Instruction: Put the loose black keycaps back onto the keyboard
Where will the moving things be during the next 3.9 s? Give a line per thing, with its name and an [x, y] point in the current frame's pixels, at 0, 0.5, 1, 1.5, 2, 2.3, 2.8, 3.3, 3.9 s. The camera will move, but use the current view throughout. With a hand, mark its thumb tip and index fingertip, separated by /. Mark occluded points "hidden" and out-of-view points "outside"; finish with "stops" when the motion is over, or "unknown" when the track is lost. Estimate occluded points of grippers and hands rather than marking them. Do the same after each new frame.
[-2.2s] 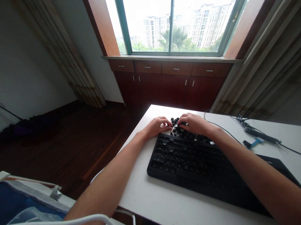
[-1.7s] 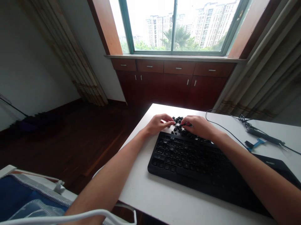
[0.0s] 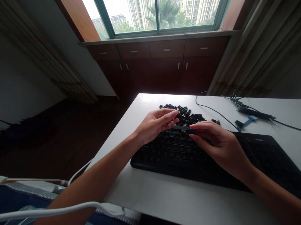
black keycap: [192, 131] [211, 122] [211, 123] [213, 123] stops
black keycap: [178, 114] [171, 111] [172, 112] [181, 121] [191, 134] [190, 133] [192, 129] [193, 130] [188, 133]
left hand: [177, 113]/[179, 113] [170, 110]/[171, 107] [173, 113]/[173, 110] [181, 122]/[177, 120] [193, 135]/[189, 132] [193, 135]/[190, 132] [188, 126]/[190, 125] [173, 126]/[176, 123] [165, 165]/[164, 148]
right hand: [194, 137]/[191, 128] [212, 123]/[211, 120] [212, 124]/[212, 124] [200, 133]/[197, 121] [195, 140]/[190, 131] [195, 140]/[190, 130] [198, 134]/[195, 126] [197, 136]/[193, 128] [194, 140]/[190, 132]

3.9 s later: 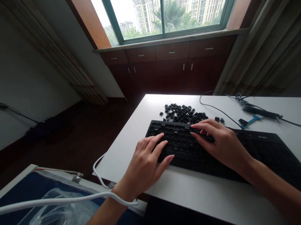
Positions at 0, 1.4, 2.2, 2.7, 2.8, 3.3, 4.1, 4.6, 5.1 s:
left hand: [168, 156]/[168, 141] [170, 157]/[169, 141] [169, 156]/[168, 142] [169, 156]/[168, 141] [169, 157]/[169, 142] [171, 140]/[173, 126] [159, 106]/[159, 106] stops
right hand: [196, 134]/[192, 127] [193, 139]/[187, 132] [194, 139]/[189, 131] [190, 142]/[186, 137] [190, 143]/[185, 138] [191, 143]/[185, 138] [210, 111]/[211, 108] [210, 113]/[211, 112] [209, 107]/[207, 106]

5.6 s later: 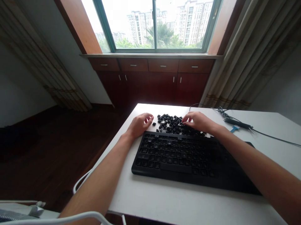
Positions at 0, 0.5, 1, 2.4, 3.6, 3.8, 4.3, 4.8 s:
black keycap: [184, 122] [185, 120] [214, 125] [214, 136] [207, 141] [207, 142] [225, 124] [212, 136]
right hand: [183, 124]/[183, 124] [186, 123]/[184, 119] [215, 127]/[211, 122] [214, 141]/[211, 135] [211, 149]/[203, 139] [212, 148]/[203, 141] [228, 126]/[225, 123] [216, 140]/[213, 138]

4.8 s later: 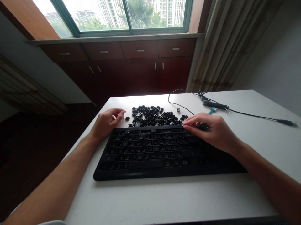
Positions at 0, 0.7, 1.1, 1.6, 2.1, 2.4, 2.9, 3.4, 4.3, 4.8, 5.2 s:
black keycap: [183, 124] [180, 133] hidden hidden hidden hidden hidden hidden hidden hidden hidden
black keycap: hidden hidden hidden hidden hidden hidden hidden [132, 111] [147, 110] [155, 120] [154, 119]
black keycap: hidden hidden hidden hidden hidden hidden hidden [159, 110] [163, 113] [162, 125] [160, 125]
left hand: [125, 113]/[125, 112] [125, 113]/[126, 113] [126, 113]/[126, 114] [124, 113]/[126, 114] [124, 113]/[126, 114] [127, 114]/[128, 114] [132, 111]/[133, 110] [132, 110]/[134, 110] [147, 117]/[148, 109] [155, 126]/[160, 116] [155, 126]/[161, 115]
right hand: [187, 128]/[185, 126] [185, 139]/[182, 140] [181, 113]/[178, 117] [164, 113]/[168, 116] [164, 116]/[166, 117] [168, 108]/[169, 107] [163, 111]/[158, 112] [161, 114]/[159, 114] [163, 110]/[163, 108] [161, 120]/[159, 118] [162, 122]/[159, 117]

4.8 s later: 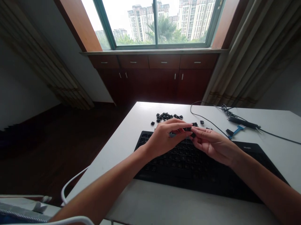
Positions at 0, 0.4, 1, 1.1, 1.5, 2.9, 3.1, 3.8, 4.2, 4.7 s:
black keycap: [189, 129] [188, 129] [186, 126] [187, 127] [188, 129] [151, 135] stops
black keycap: [193, 135] [191, 135] [192, 133] [192, 132] [191, 131] [187, 136] stops
left hand: [189, 135]/[195, 126] [189, 135]/[195, 126] [187, 129]/[187, 124] [188, 130]/[188, 125] [189, 135]/[191, 129] [149, 138]/[151, 133] [150, 137]/[150, 134] stops
right hand: [193, 130]/[190, 128] [194, 132]/[189, 127] [196, 132]/[191, 126] [196, 133]/[191, 127] [193, 135]/[189, 129] [190, 139]/[187, 134] stops

